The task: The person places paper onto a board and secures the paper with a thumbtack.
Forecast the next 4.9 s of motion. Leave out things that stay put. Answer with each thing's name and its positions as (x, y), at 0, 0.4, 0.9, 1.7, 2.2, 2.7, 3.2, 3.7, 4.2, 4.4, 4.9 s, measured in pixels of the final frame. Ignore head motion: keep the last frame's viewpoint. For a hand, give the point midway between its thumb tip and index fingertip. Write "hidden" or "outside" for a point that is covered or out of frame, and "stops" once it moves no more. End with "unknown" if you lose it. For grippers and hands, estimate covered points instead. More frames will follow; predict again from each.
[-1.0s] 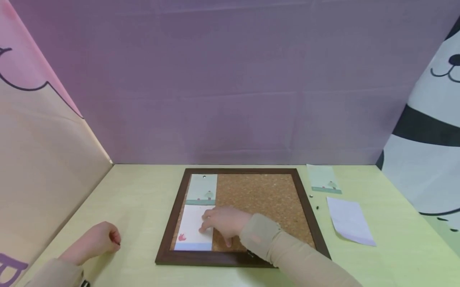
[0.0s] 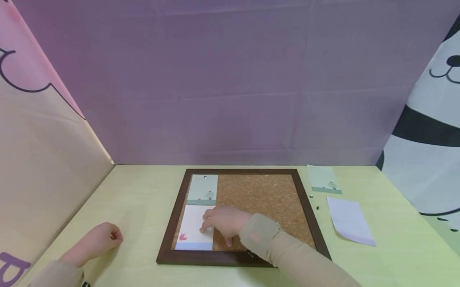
small metal thumbtack: hidden hidden hidden hidden (172, 210) (191, 201) (199, 201) (201, 208) stops
left hand: (123, 241) (123, 240) (136, 228) (157, 218) (174, 211) (191, 202) (199, 202) (202, 206) stops

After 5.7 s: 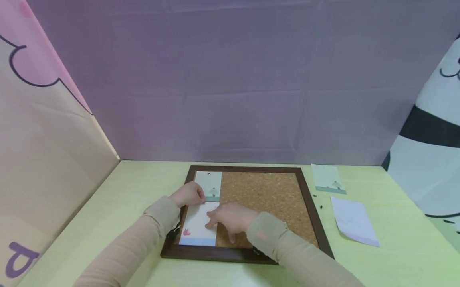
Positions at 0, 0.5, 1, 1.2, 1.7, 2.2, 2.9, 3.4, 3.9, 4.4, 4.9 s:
left hand: (204, 202) (202, 203) (203, 202) (204, 202) (202, 201) (202, 200) (205, 200) (205, 201) (205, 200) (206, 200) (216, 198)

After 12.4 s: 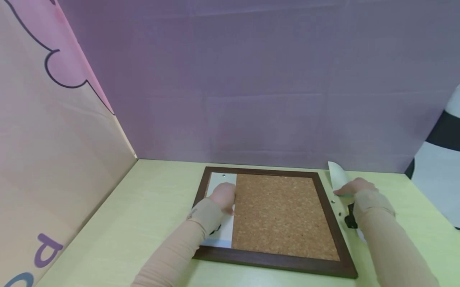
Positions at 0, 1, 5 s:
pale green illustrated note paper: (341, 179) (342, 184) (318, 170)
right hand: (346, 189) (354, 191) (328, 178)

